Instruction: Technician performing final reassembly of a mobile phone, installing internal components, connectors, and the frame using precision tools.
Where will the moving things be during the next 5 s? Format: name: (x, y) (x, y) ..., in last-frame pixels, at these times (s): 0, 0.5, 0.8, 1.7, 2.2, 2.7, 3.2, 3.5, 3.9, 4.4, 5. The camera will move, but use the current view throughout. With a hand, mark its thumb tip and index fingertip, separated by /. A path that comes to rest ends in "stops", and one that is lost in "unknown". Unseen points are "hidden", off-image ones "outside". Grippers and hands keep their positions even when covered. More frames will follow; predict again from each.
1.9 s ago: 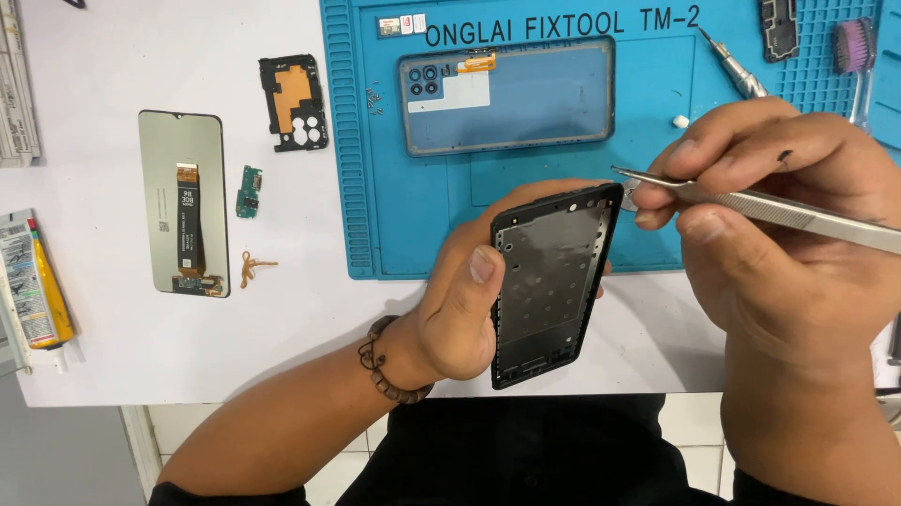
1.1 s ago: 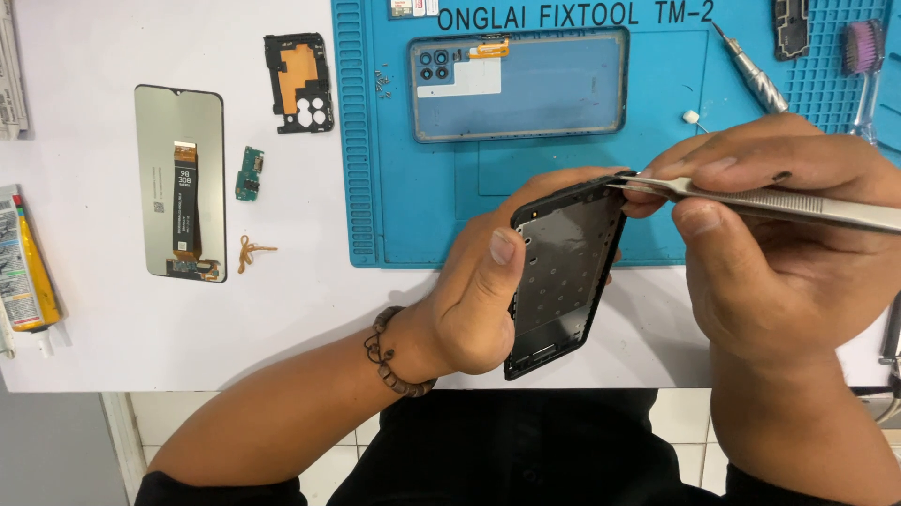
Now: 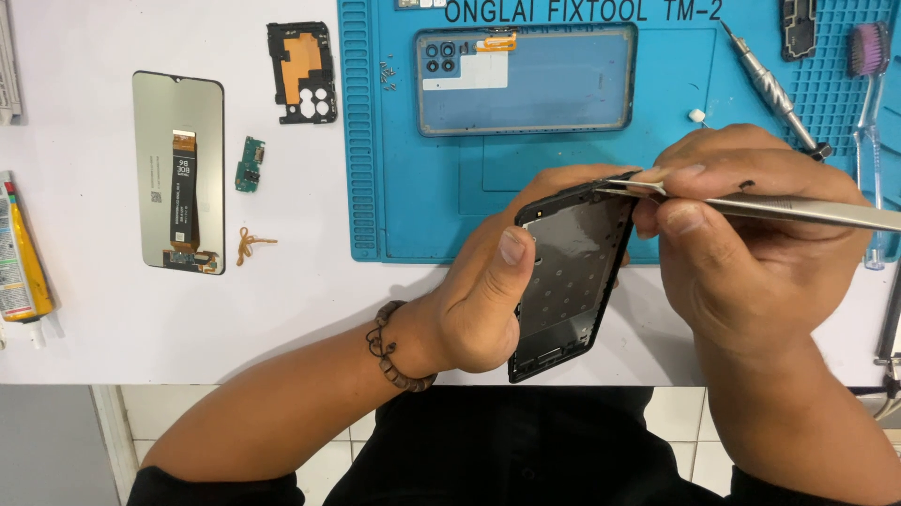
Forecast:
left hand: (526, 228)/(637, 178) (520, 240)/(640, 187) (522, 238)/(638, 188) (520, 238)/(637, 194) (517, 240)/(632, 195) (517, 240)/(638, 195) (519, 236)/(627, 201) (519, 239)/(633, 199) (518, 239)/(633, 195) stops
right hand: (677, 205)/(684, 186) (671, 209)/(678, 185) (676, 205)/(681, 186) (687, 198)/(686, 182) (683, 203)/(685, 188) (689, 204)/(692, 188) (682, 207)/(686, 188) (688, 212)/(694, 188) (681, 210)/(685, 193) (686, 206)/(691, 190) (664, 217)/(679, 195)

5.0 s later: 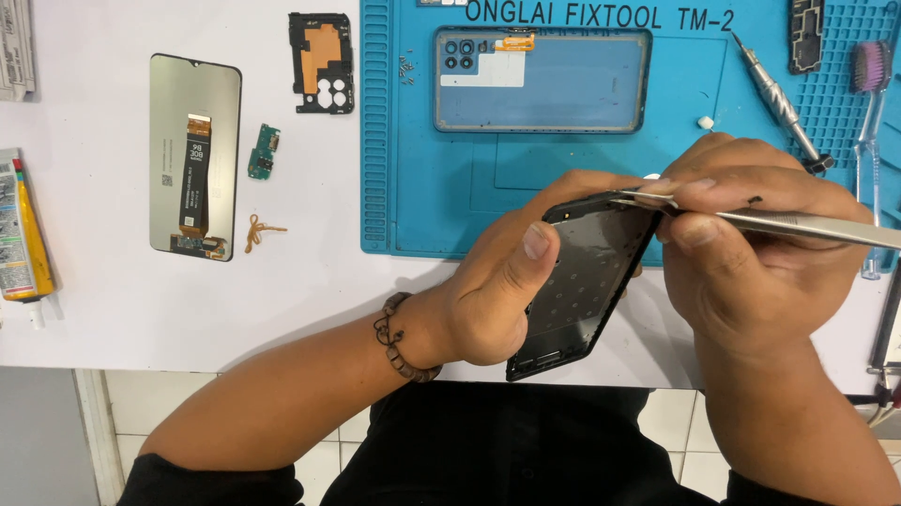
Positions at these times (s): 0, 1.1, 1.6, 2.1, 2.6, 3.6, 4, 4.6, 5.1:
black phone mid-frame: (583, 284) (584, 278) (584, 279) (609, 312) (633, 336) (591, 320) (587, 301) (579, 294) (548, 286)
metal tweezers: (774, 224) (768, 234) (757, 240) (898, 178) (898, 306) (660, 246) stops
clear toothbrush with purple bristles: (867, 155) (867, 155) (867, 155) (867, 155) (867, 155) (859, 164) (832, 255) (796, 230) (727, 249)
left hand: (551, 228)/(649, 187) (547, 237)/(646, 185) (548, 231)/(649, 185) (571, 253)/(680, 233) (600, 314)/(687, 263) (548, 233)/(667, 188) (622, 253)/(662, 183) (600, 233)/(639, 181) (484, 230)/(574, 141)
right hand: (678, 215)/(693, 194) (687, 225)/(691, 206) (677, 234)/(684, 211) outside/(850, 172) (672, 287)/(693, 253) (859, 202)/(882, 197) (872, 260)/(822, 229) (818, 224)/(805, 242) (738, 254)/(731, 254)

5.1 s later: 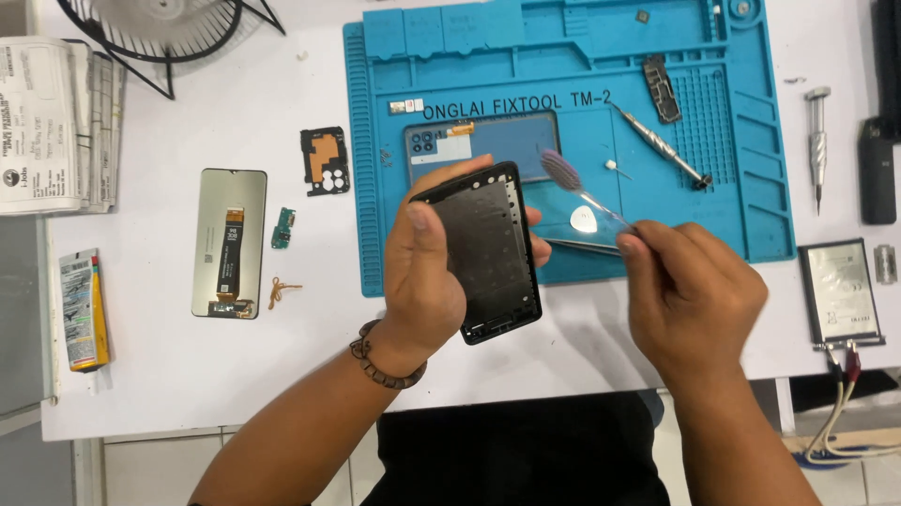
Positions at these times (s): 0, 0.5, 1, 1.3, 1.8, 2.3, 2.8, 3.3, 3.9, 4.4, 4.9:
black phone mid-frame: (481, 253) (401, 205) (369, 210) (400, 227) (521, 296) (486, 336) (418, 261) (414, 259) (406, 287) (414, 308) (418, 309)
metal tweezers: (591, 246) (591, 246) (591, 246) (591, 246) (591, 246) (591, 246) (589, 236) (687, 277) (529, 298) (543, 320) (536, 317)
clear toothbrush with purple bristles: (621, 229) (684, 292) (775, 240) (742, 245) (708, 229) stops
left hand: (426, 210)/(486, 164) (281, 187)/(355, 108) (221, 200)/(308, 107) (279, 212)/(362, 123) (272, 367)/(417, 233) (498, 309)/(504, 229) (384, 232)/(395, 191) (389, 239)/(381, 192) (401, 286)/(353, 233) (412, 301)/(351, 257) (421, 302)/(355, 258)
right hand: (630, 232)/(630, 235) (690, 294)/(686, 291) (779, 249)/(782, 242) (741, 237)/(768, 217) (643, 290)/(622, 275) (611, 260)/(619, 202) (624, 243)/(634, 242) (685, 245)/(688, 251) (535, 297)/(511, 269) (526, 311)/(509, 286) (520, 308)/(503, 282)

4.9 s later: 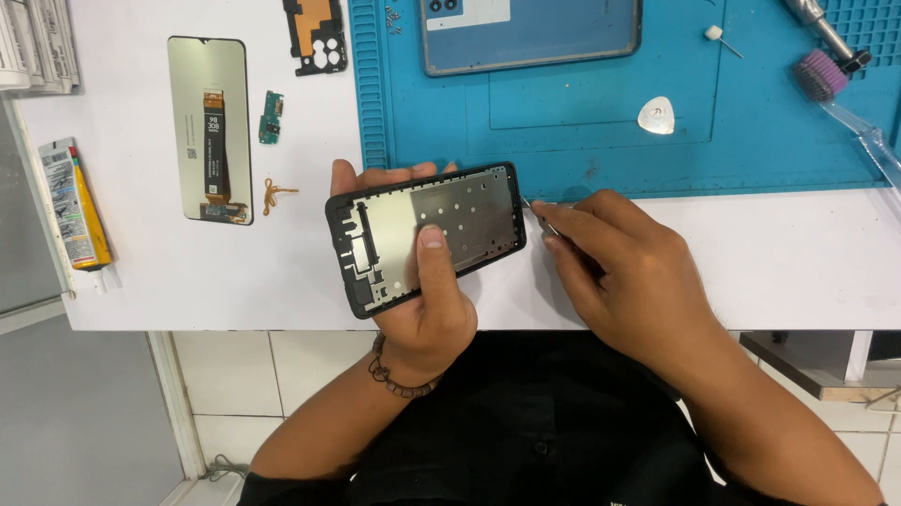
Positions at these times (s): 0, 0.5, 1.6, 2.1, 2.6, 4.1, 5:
black phone mid-frame: (427, 236) (429, 238) (419, 213) (407, 188) (403, 183) (385, 194) (387, 216)
left hand: (429, 227)/(348, 166) (438, 231)/(356, 169) (408, 203)/(356, 140) (399, 172)/(333, 113) (398, 166)/(332, 116) (392, 184)/(322, 129) (395, 204)/(331, 141)
right hand: (556, 238)/(538, 203) (550, 232)/(533, 195) (553, 224)/(535, 196) (551, 209)/(528, 185) (560, 198)/(520, 177) (449, 156)/(415, 140) (409, 134)/(348, 129)

